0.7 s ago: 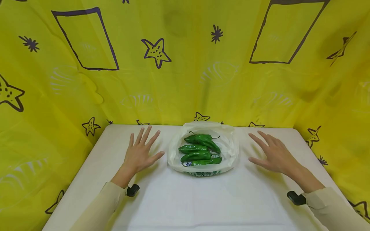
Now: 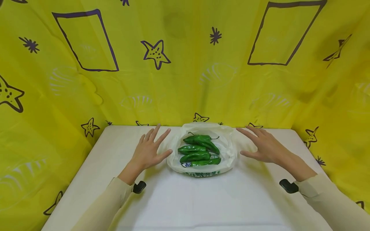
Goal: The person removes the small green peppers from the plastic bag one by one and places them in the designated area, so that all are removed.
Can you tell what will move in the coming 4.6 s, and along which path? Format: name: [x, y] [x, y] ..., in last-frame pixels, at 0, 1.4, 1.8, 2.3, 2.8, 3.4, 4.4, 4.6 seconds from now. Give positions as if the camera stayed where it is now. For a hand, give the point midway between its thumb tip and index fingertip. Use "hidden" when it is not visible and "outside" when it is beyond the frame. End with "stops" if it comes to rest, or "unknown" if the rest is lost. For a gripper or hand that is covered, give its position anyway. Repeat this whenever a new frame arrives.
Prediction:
left hand: [172, 141] [181, 144] [182, 145] [181, 145] stops
right hand: [243, 142] [214, 140] [208, 140] [205, 141] [204, 141] [203, 140] [204, 138] [204, 137]

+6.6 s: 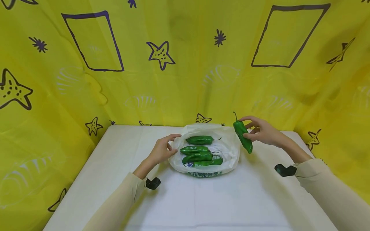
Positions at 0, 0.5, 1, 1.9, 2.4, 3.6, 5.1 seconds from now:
small green pepper: [243, 136] [256, 138] [264, 141] [266, 148] stops
right hand: [245, 130] [258, 132] [266, 134] [268, 141] [267, 142] [270, 142] [268, 139]

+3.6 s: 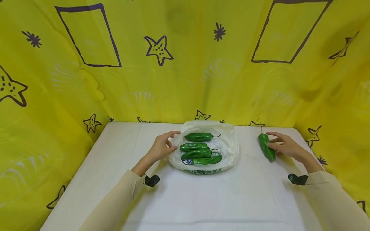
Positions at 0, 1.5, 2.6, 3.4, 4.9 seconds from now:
right hand: [269, 139] [268, 136] [250, 130] [230, 131] [203, 148]

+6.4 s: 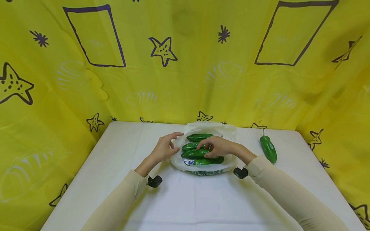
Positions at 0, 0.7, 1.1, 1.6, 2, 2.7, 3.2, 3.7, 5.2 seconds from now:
small green pepper: [197, 154] [198, 151] [200, 149] [204, 146] [213, 142] [231, 137] [245, 136] [263, 135] [286, 147]
right hand: [204, 154] [205, 152] [208, 150] [213, 146] [221, 142] [241, 139] [256, 138] [273, 138] [293, 151]

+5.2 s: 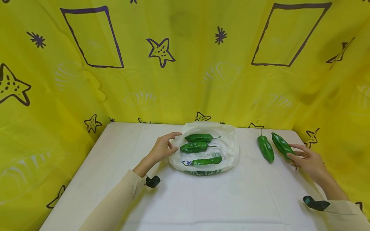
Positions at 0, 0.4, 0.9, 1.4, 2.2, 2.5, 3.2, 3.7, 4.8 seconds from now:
right hand: [289, 150] [288, 150] [287, 150] [287, 151] [288, 152] [288, 152] [288, 151] [282, 146] [263, 139]

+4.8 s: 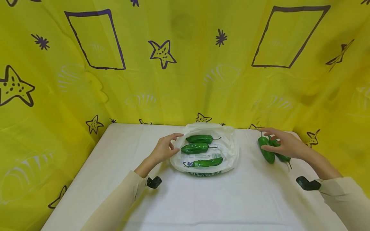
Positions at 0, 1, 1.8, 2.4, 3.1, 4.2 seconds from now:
right hand: [264, 140] [243, 139] [224, 141] [211, 150] [202, 161] [200, 165]

